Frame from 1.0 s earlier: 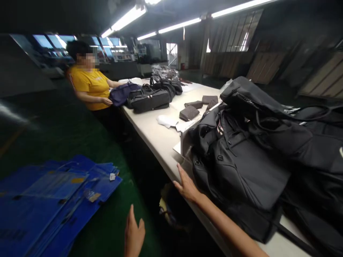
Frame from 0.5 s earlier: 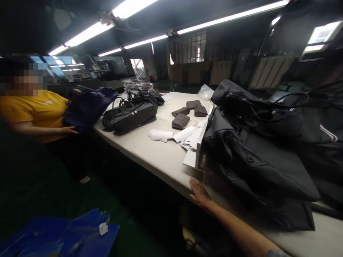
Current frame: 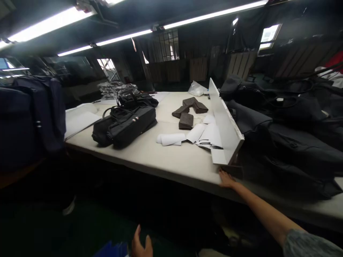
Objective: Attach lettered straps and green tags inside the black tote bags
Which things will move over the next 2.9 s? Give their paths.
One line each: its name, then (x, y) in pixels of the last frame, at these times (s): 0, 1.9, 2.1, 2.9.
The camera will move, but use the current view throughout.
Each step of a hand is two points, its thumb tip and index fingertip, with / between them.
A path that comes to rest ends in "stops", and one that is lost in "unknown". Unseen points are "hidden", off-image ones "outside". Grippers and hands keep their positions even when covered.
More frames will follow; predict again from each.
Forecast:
curled white paper sheet: (171, 139) (171, 139) (202, 136) (191, 141)
left hand: (145, 226)/(140, 219) (145, 167)/(147, 166) (128, 201)/(128, 203) (108, 249)/(112, 247)

